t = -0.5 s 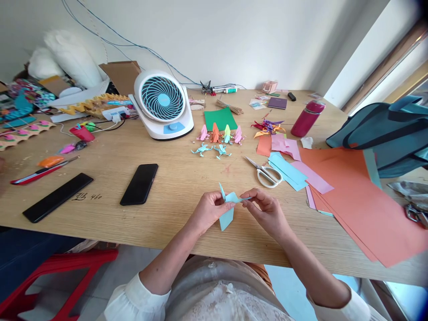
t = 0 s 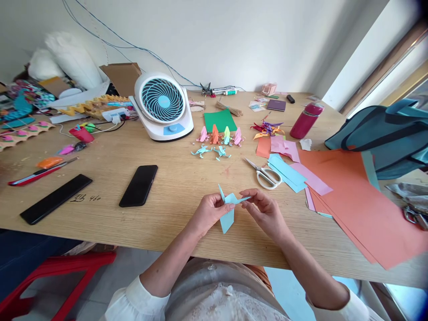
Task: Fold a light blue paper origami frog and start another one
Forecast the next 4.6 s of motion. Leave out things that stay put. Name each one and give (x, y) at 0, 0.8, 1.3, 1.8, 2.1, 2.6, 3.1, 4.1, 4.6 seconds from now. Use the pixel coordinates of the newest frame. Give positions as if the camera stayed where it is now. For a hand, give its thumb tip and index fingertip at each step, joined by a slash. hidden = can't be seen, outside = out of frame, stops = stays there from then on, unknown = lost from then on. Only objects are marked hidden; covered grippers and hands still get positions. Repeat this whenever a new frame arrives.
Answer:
right hand: (244, 202)/(241, 196) (242, 201)/(239, 197) (241, 201)/(241, 203) (240, 204)/(239, 204) (239, 204)/(240, 204) (240, 204)/(238, 200) (237, 205)/(238, 206) stops

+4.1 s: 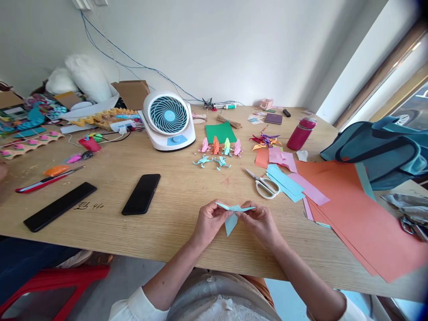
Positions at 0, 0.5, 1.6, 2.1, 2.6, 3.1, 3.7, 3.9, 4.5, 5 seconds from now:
light blue origami frog: (233, 215) (233, 213) (233, 217) (234, 222) stops
left hand: (235, 213)/(231, 212) (238, 210)/(237, 210) (233, 211)/(227, 202) (230, 218)/(224, 204) (231, 221)/(231, 214) (231, 225)/(235, 225) (231, 238)/(237, 227) (231, 236)/(237, 228) (233, 241)/(238, 227) (236, 243)/(238, 228)
right hand: (237, 215)/(239, 217) (238, 209)/(239, 214) (234, 210)/(239, 213) (237, 215)/(237, 207) (239, 217)/(235, 211) (243, 219)/(238, 213) (245, 224)/(242, 230) (248, 233)/(242, 234) (251, 232)/(241, 233) (248, 213)/(243, 213)

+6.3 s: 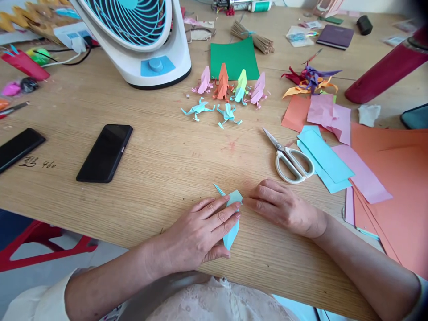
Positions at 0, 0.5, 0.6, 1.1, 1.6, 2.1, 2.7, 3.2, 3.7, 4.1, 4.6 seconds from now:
light blue origami frog: (233, 214) (232, 212) (232, 211) (242, 202) (260, 193) (257, 190) (275, 187) (277, 201) (274, 197) (266, 186) (262, 180)
left hand: (233, 257)/(241, 219) (237, 247)/(241, 219) (234, 234)/(242, 220) (253, 200)/(253, 211) (274, 206)/(267, 202) (269, 197)/(264, 189) (269, 186)/(263, 187) (270, 204)/(275, 206) (270, 202)/(269, 208) (275, 187)/(260, 185) (275, 187)/(264, 186)
right hand: (257, 207)/(244, 208) (254, 203)/(247, 204) (255, 204)/(247, 205) (268, 217)/(263, 223) (282, 205)/(276, 211) (286, 200)/(274, 200) (278, 191)/(288, 179) (289, 201)/(282, 201) (282, 203)/(278, 207) (272, 189)/(275, 197) (265, 186)/(264, 193)

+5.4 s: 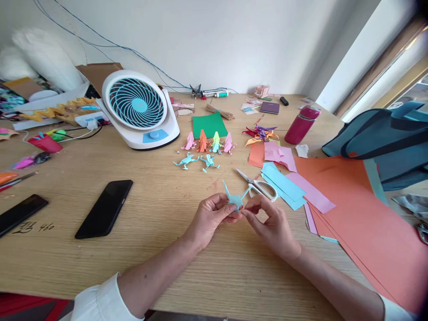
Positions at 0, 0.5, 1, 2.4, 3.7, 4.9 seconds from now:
light blue origami frog: (236, 202) (240, 211) (238, 213) (240, 207) (236, 202) (230, 198)
left hand: (239, 206)/(238, 205) (246, 216)/(244, 213) (247, 216)/(238, 215) (246, 212)/(243, 213) (242, 207)/(243, 207) (230, 202)/(235, 193)
right hand: (245, 211)/(248, 211) (250, 212)/(250, 215) (250, 215)/(248, 218) (251, 209)/(250, 213) (249, 206)/(247, 207) (239, 205)/(234, 199)

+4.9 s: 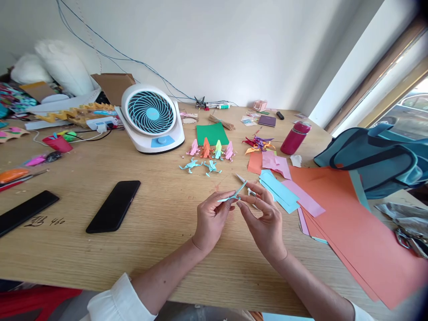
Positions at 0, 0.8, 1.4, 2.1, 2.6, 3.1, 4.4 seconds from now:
left hand: (234, 200)/(238, 193) (238, 202)/(239, 199) (240, 202)/(241, 201) (239, 201)/(239, 198) (240, 202)/(241, 202) (239, 204)/(245, 211) (228, 204)/(236, 211)
right hand: (241, 203)/(237, 198) (241, 201)/(237, 200) (240, 201)/(239, 203) (238, 200)/(239, 200) (243, 200)/(244, 192) (240, 205)/(237, 205) (237, 206)/(234, 210)

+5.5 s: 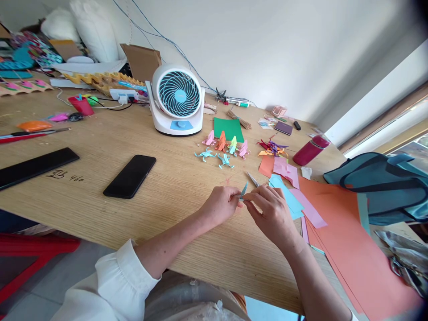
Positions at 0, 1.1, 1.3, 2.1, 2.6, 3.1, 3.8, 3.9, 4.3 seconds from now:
light blue origami frog: (242, 194) (245, 200) (245, 200) (247, 197) (247, 197) (250, 200) (245, 190) stops
left hand: (239, 196)/(246, 204) (249, 198)/(250, 204) (252, 198)/(253, 204) (258, 199)/(255, 205) (253, 202)/(256, 204) (252, 204)/(257, 205) (247, 191)/(248, 193) (249, 193)/(250, 195) (252, 196)/(252, 197)
right hand: (248, 200)/(244, 201) (255, 197)/(253, 191) (252, 199)/(250, 191) (252, 200)/(250, 200) (254, 201)/(251, 203) (254, 203)/(254, 206) (250, 197)/(250, 198) (250, 197)/(250, 199) (255, 196)/(253, 199)

